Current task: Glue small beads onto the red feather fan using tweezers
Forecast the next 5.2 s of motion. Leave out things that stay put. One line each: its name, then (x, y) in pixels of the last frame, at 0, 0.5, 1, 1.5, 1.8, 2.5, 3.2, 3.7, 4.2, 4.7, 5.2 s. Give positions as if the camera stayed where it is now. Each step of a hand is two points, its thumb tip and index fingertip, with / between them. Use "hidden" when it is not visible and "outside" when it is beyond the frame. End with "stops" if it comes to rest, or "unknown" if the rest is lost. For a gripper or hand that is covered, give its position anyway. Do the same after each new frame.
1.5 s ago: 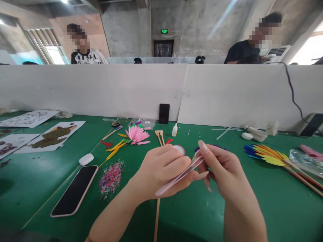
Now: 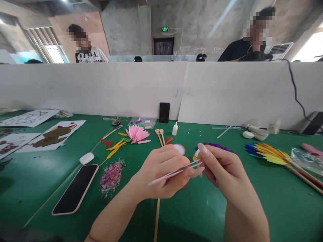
pink tweezers: (175, 173) (173, 175) (180, 188) (176, 180) (169, 171) (176, 184) (170, 173) (175, 184) (178, 179) (177, 180) (186, 202)
left hand: (192, 170)/(191, 175) (190, 170)/(191, 177) (193, 174)/(197, 177) (191, 168)/(194, 175) (188, 161)/(188, 174) (187, 167)/(191, 174) (187, 161)/(187, 172) (191, 171)/(193, 183) (197, 172)/(194, 173) (195, 172)/(194, 175) (201, 186)/(199, 189)
right hand: (199, 147)/(203, 173) (197, 152)/(203, 177) (199, 149)/(205, 174) (203, 147)/(203, 172) (199, 153)/(197, 165) (198, 152)/(198, 165) (202, 151)/(199, 166) (208, 147)/(203, 163) (205, 150)/(204, 170) stops

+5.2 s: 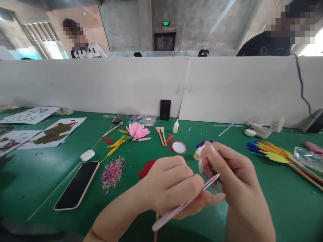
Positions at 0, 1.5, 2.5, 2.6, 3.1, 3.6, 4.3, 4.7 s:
pink tweezers: (187, 202) (172, 161) (174, 159) (174, 158) (171, 144) (180, 161) (182, 161) (183, 165)
left hand: (203, 186)/(200, 189) (189, 156)/(186, 179) (180, 151)/(186, 173) (183, 152)/(187, 175) (183, 138)/(182, 159) (197, 160)/(196, 167) (198, 158)/(196, 165) (200, 165)/(197, 166)
right hand: (206, 149)/(205, 171) (208, 152)/(200, 169) (210, 146)/(202, 168) (207, 145)/(201, 166) (202, 145)/(199, 161) (206, 141)/(204, 164) (201, 140)/(207, 164) (204, 143)/(207, 166)

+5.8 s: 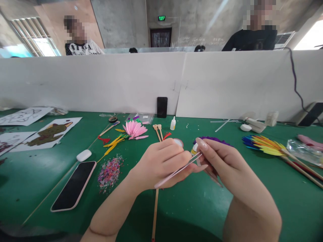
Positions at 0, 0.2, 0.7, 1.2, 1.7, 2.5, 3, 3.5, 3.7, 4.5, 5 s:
pink tweezers: (178, 170) (177, 169) (177, 169) (174, 157) (171, 152) (175, 156) (188, 157) (188, 158) (190, 159) (191, 159) (190, 156)
left hand: (195, 165)/(192, 165) (194, 164)/(191, 164) (193, 163)/(191, 165) (187, 154)/(188, 158) (182, 154)/(179, 162) (185, 158)/(181, 166) (195, 161)/(189, 169) (194, 161)/(189, 168) (195, 162)/(191, 169) (196, 162)/(191, 169) (197, 159)/(192, 167)
right hand: (196, 141)/(201, 162) (196, 141)/(201, 163) (196, 141)/(199, 163) (190, 139)/(196, 158) (184, 150)/(184, 161) (208, 148)/(203, 152) (216, 146)/(219, 158) (218, 147)/(220, 159) (217, 147)/(220, 159) (216, 147)/(220, 159) (215, 147)/(218, 159)

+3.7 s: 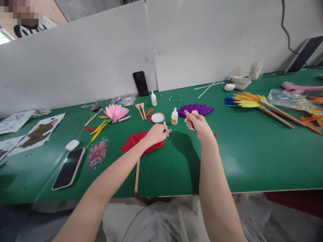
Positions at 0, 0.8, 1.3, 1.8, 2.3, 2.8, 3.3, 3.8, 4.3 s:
pink tweezers: (166, 128) (167, 128) (164, 125) (148, 127) (128, 125) (128, 127) (116, 140) (116, 146) (117, 152)
small white glue bottle: (175, 117) (175, 117) (175, 117) (175, 117) (175, 117) (170, 116) (158, 135) (155, 139) (156, 140)
left hand: (171, 130)/(168, 137) (171, 130)/(168, 137) (170, 127)/(166, 134) (156, 125)/(153, 135) (135, 122)/(134, 130) (134, 123)/(135, 131) (122, 132)/(127, 136) unknown
right hand: (184, 110)/(188, 121) (184, 111)/(188, 121) (184, 112)/(188, 122) (177, 115)/(182, 125) (172, 118)/(183, 109) (163, 120)/(167, 115) (145, 140)/(148, 134) (143, 144)/(143, 135) (145, 144)/(144, 136)

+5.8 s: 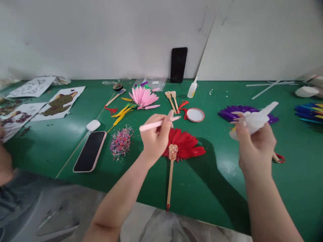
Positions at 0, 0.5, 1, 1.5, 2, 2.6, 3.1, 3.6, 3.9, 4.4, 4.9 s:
pink tweezers: (160, 124) (163, 122) (168, 124) (169, 125) (169, 125) (166, 122) (132, 113) (159, 115) (175, 124) (184, 132) (183, 129)
small white glue bottle: (253, 122) (234, 126) (223, 129) (223, 129) (223, 129) (223, 129) (224, 128) (229, 124) stops
left hand: (170, 117)/(171, 127) (170, 121)/(166, 133) (174, 125)/(171, 135) (175, 127)/(171, 136) (175, 126)/(171, 136) (174, 121)/(168, 133) (135, 105)/(144, 114) (165, 109)/(165, 122) (182, 117)/(178, 135) (194, 127)/(191, 139) (192, 124)/(186, 142)

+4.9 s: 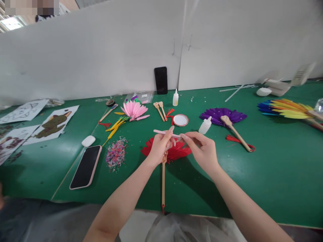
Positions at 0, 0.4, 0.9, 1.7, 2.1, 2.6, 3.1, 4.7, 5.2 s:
pink tweezers: (167, 134) (167, 133) (167, 135) (168, 134) (168, 136) (169, 141) (162, 132) hidden (168, 108)
left hand: (172, 128)/(171, 144) (171, 128)/(169, 145) (174, 131)/(172, 141) (172, 129)/(168, 147) (175, 131)/(173, 144) (179, 138)/(175, 147) (169, 127)/(169, 136) unknown
right hand: (183, 137)/(182, 138) (190, 131)/(182, 137) (182, 136)/(179, 149) (187, 133)/(180, 146) (185, 135)/(183, 147) (182, 133)/(185, 145) (184, 132)/(183, 138) (192, 127)/(190, 126) (189, 120)/(184, 121)

